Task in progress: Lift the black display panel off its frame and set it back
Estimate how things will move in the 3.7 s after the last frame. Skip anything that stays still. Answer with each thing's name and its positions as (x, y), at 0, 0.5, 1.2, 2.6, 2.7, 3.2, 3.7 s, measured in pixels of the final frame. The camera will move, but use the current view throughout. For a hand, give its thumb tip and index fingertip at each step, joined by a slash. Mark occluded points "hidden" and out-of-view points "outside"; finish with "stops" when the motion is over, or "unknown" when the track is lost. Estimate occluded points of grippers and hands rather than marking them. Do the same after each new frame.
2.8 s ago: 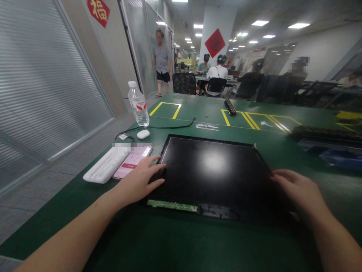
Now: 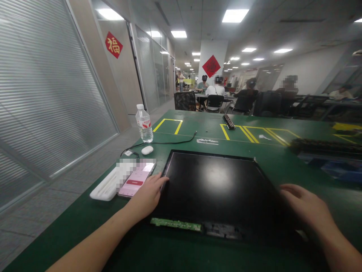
black display panel: (216, 189) (216, 186) (216, 186) (216, 185) (216, 184) (217, 178) (225, 185)
left hand: (157, 189)/(170, 180) (161, 182)/(169, 171) (168, 183)/(165, 169) (170, 182)/(170, 166) (170, 182)/(168, 164) (165, 177)/(162, 159) (161, 174)/(165, 161)
right hand: (283, 188)/(280, 190) (277, 189)/(274, 188) (277, 189)/(272, 189) (274, 187)/(270, 183) (277, 184)/(275, 179) (277, 184)/(275, 183) (290, 185)/(285, 189)

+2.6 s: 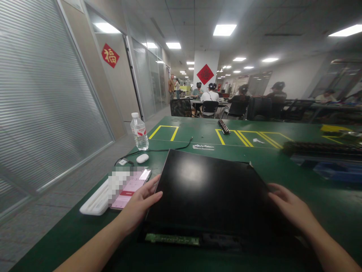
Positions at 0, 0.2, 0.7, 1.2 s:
black display panel: (213, 192) (213, 191) (213, 184) (221, 192)
left hand: (165, 191)/(165, 174) (165, 192)/(163, 172) (160, 187)/(157, 167) (156, 184)/(160, 169)
right hand: (270, 191)/(266, 186) (273, 188)/(271, 182) (273, 188)/(271, 186) (285, 188)/(280, 193)

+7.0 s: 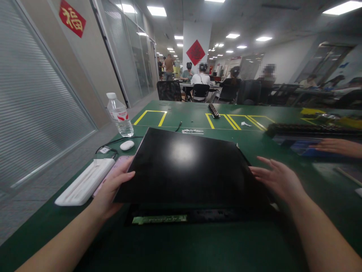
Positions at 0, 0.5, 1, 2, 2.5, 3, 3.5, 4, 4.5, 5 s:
black display panel: (193, 168) (196, 171) (197, 172) (197, 173) (197, 173) (197, 173) (197, 173) (197, 173) (197, 173) (199, 176)
left hand: (140, 168)/(147, 153) (148, 173)/(151, 158) (153, 176)/(155, 161) (153, 178)/(154, 161) (154, 184)/(155, 162) (155, 184)/(155, 162) (154, 185)/(154, 161) (155, 180)/(151, 160) (151, 175)/(151, 160) (153, 182)/(154, 167)
right hand: (267, 161)/(256, 157) (263, 165)/(258, 163) (261, 163)/(257, 164) (256, 164)/(253, 166) (254, 166)/(252, 167) (255, 165)/(254, 168) (255, 164)/(254, 166) stops

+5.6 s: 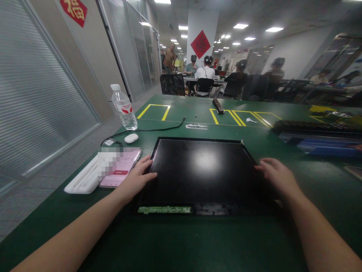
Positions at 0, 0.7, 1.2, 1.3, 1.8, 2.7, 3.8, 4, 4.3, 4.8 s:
left hand: (158, 172)/(159, 163) (153, 199)/(164, 173) (151, 201)/(166, 180) (151, 201)/(167, 182) (156, 192)/(163, 174) (144, 179)/(160, 173) (146, 174)/(156, 164) (145, 174)/(156, 163) (148, 168)/(154, 156) (150, 167)/(148, 158)
right hand: (260, 161)/(259, 162) (260, 161)/(259, 164) (260, 161)/(259, 164) (260, 161)/(259, 164) (259, 161)/(258, 164) (258, 164)/(256, 165) (260, 162)/(257, 164) (260, 163)/(257, 165) (257, 166)/(254, 166) (257, 167)/(253, 167)

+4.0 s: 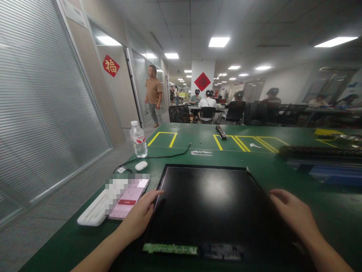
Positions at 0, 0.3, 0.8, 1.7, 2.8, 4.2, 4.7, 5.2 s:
left hand: (153, 204)/(163, 192) (156, 198)/(161, 184) (158, 197)/(156, 187) (164, 202)/(163, 189) (167, 203)/(165, 191) (174, 199)/(168, 194) (169, 190)/(166, 187) (175, 189)/(164, 192)
right hand: (270, 194)/(268, 196) (268, 197)/(265, 197) (268, 198)/(265, 198) (266, 198)/(262, 198) (265, 199)/(259, 193) (262, 197)/(259, 193) (260, 196)/(259, 192) (260, 193)/(261, 191)

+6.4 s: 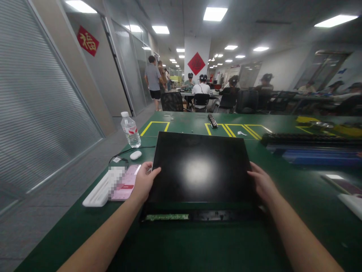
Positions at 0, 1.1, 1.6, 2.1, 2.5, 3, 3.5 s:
black display panel: (203, 166) (200, 175) (198, 176) stops
left hand: (163, 167)/(156, 165) (162, 181)/(157, 165) (163, 183)/(157, 168) (165, 183)/(158, 169) stops

